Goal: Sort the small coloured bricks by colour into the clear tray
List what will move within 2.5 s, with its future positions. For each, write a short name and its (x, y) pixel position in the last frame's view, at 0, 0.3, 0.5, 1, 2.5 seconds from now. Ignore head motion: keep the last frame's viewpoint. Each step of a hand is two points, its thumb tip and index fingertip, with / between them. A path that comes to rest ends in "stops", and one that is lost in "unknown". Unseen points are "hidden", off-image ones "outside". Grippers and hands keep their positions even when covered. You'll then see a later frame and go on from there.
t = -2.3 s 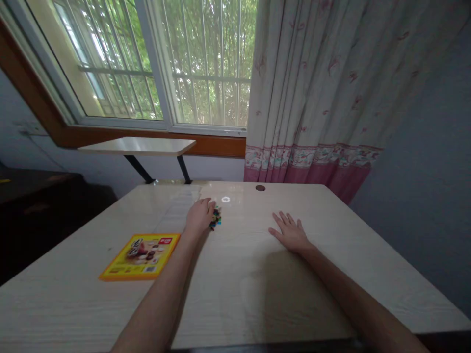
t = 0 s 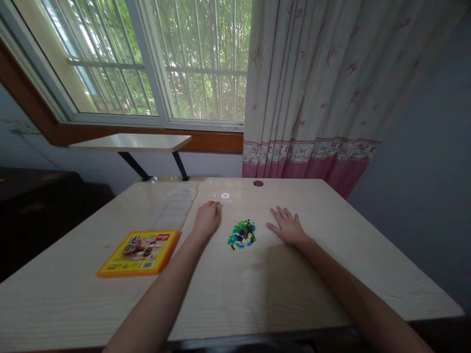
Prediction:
pile of small coloured bricks: (242, 234) (242, 234) (242, 234) (242, 234) (247, 249)
left hand: (218, 209)/(221, 205) (217, 209)/(220, 208) (224, 212)/(227, 212) (237, 224)/(243, 221) (239, 239)/(247, 233)

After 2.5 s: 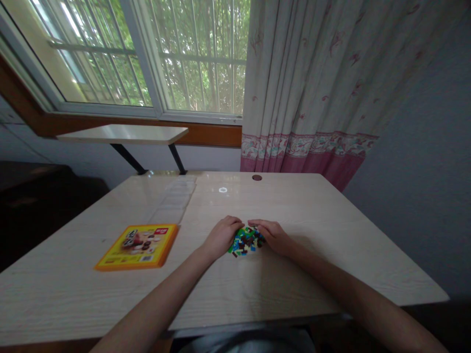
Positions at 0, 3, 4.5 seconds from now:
orange hinged plastic case: (139, 246) (214, 205) (208, 200)
right hand: (258, 227)/(248, 223) (230, 190)/(228, 193) (252, 205)/(250, 205)

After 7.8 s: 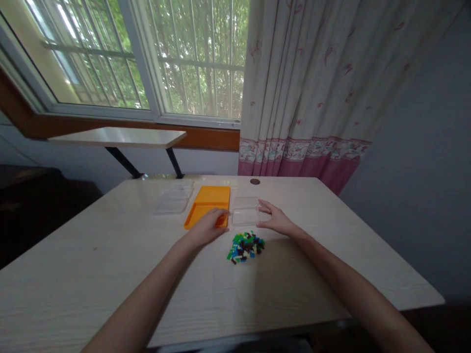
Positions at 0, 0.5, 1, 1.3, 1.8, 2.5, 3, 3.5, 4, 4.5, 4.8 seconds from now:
clear hinged plastic box: (171, 207) (171, 207) (171, 207) (168, 207) (173, 187) (241, 214) (245, 215) (247, 214) (247, 210) (263, 199) (272, 206)
left hand: (227, 228)/(229, 214) (228, 227)/(232, 222) (214, 211)/(214, 203) (173, 202)/(155, 205) (174, 189)/(161, 182) (241, 220)/(233, 198) (248, 229)/(241, 201) (238, 231)/(239, 202) (236, 227)/(236, 202) (234, 228)/(234, 209) (227, 226)/(231, 222)
right hand: (258, 226)/(259, 200) (254, 229)/(255, 201) (254, 229)/(255, 201) (258, 227)/(258, 201) (261, 215)/(265, 192) (248, 231)/(248, 213) (251, 234)/(246, 213) (262, 212)/(257, 203) (271, 210)/(265, 192) (273, 215)/(275, 190) (286, 220)/(283, 199)

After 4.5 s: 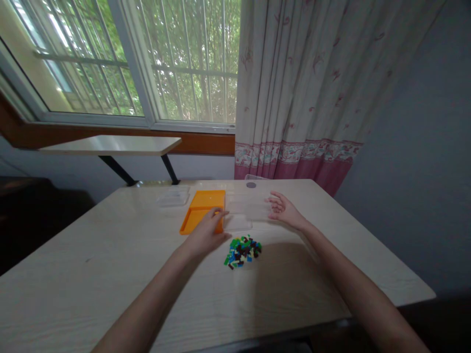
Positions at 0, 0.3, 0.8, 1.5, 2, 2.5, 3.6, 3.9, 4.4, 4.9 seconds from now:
clear hinged plastic box: (259, 203) (268, 209) (263, 214) stops
clear hinged plastic box: (171, 200) (171, 200) (171, 200) (171, 200) (173, 202) (164, 211) (241, 221) (245, 232) (247, 220) (289, 206)
left hand: (231, 233)/(230, 213) (224, 231)/(228, 227) (222, 230)/(226, 228) (221, 231)/(225, 230) (173, 204)/(172, 192) (160, 214)/(155, 207) (239, 237)/(243, 204) (231, 244)/(243, 212) (240, 234)/(231, 211) (218, 231)/(222, 224)
right hand: (270, 218)/(271, 193) (282, 223)/(279, 202) (276, 228)/(275, 201) (275, 230)/(272, 201) (276, 220)/(273, 201) (280, 204)/(278, 197) (261, 224)/(255, 211) (264, 211)/(259, 205) (264, 236)/(263, 195) (301, 214)/(304, 188)

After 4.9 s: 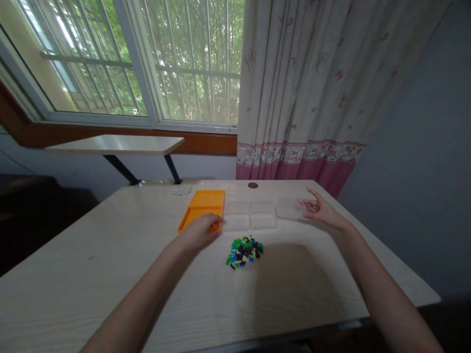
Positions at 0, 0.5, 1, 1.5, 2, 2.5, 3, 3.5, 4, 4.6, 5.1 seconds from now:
clear hinged plastic box: (291, 207) (287, 214) stops
small clear box with white label: (182, 190) (182, 190) (182, 190) (182, 190) (182, 189) (175, 203) (252, 226) (249, 230) (252, 242) (251, 229) (312, 203)
left hand: (220, 231)/(223, 224) (219, 230)/(224, 229) (219, 229)/(221, 231) (219, 228)/(220, 226) (181, 195)/(181, 183) (173, 206)/(170, 197) (248, 239)/(246, 211) (251, 244)/(247, 221) (237, 251)/(246, 225) (246, 244)/(238, 222) (219, 233)/(222, 227)
right hand: (303, 215)/(306, 188) (301, 226)/(299, 199) (299, 225)/(298, 199) (298, 224)/(297, 199) (299, 215)/(296, 200) (305, 200)/(304, 191) (261, 239)/(255, 224) (257, 245)/(251, 226) (268, 220)/(263, 218) (260, 243)/(262, 207) (319, 211)/(322, 191)

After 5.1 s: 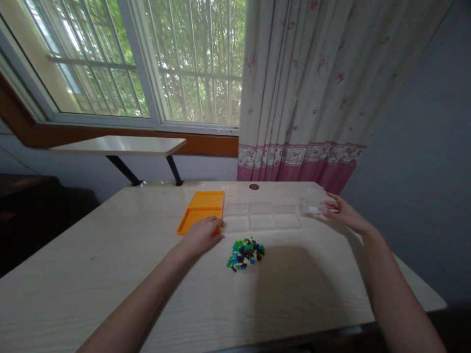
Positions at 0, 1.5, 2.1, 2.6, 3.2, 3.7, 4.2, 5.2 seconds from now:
small clear box with white label: (314, 205) (304, 213) stops
left hand: (221, 235)/(223, 228) (217, 228)/(221, 223) (235, 244)/(242, 239) (239, 249)/(246, 244) (238, 245)/(246, 239) (241, 248)/(244, 247) (241, 248)/(248, 243) (249, 253)/(252, 251)
right hand: (322, 213)/(325, 193) (315, 211)/(314, 201) (266, 241)/(254, 235) (263, 246)/(251, 245) (264, 244)/(252, 243) (262, 246)/(256, 246) (261, 247)/(256, 245) (260, 254)/(255, 251)

